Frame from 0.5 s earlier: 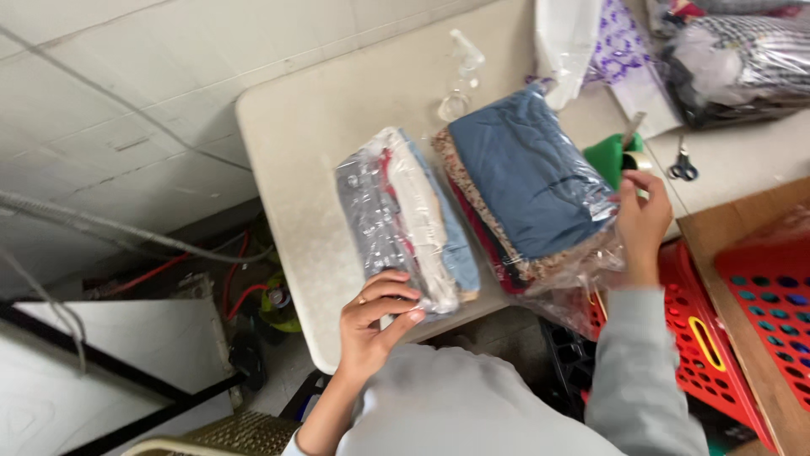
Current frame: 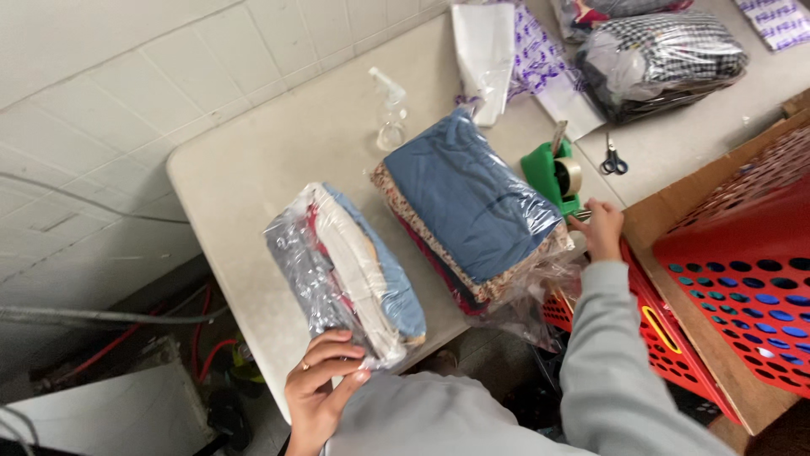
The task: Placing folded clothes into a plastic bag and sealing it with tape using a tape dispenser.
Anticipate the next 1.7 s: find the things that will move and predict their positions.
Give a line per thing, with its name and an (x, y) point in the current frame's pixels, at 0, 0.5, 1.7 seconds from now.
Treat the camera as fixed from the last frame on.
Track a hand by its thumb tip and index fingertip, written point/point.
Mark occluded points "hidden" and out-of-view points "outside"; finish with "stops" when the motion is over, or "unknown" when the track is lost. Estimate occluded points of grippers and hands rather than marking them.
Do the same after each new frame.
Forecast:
clear plastic bag of folded gray, white and light blue clothes: (344, 275) (346, 270) (327, 265)
left hand: (368, 376)/(365, 372) (369, 371)/(366, 366) (389, 368)/(380, 352)
right hand: (588, 208)/(589, 209) (582, 230)/(594, 247) (380, 349)/(402, 340)

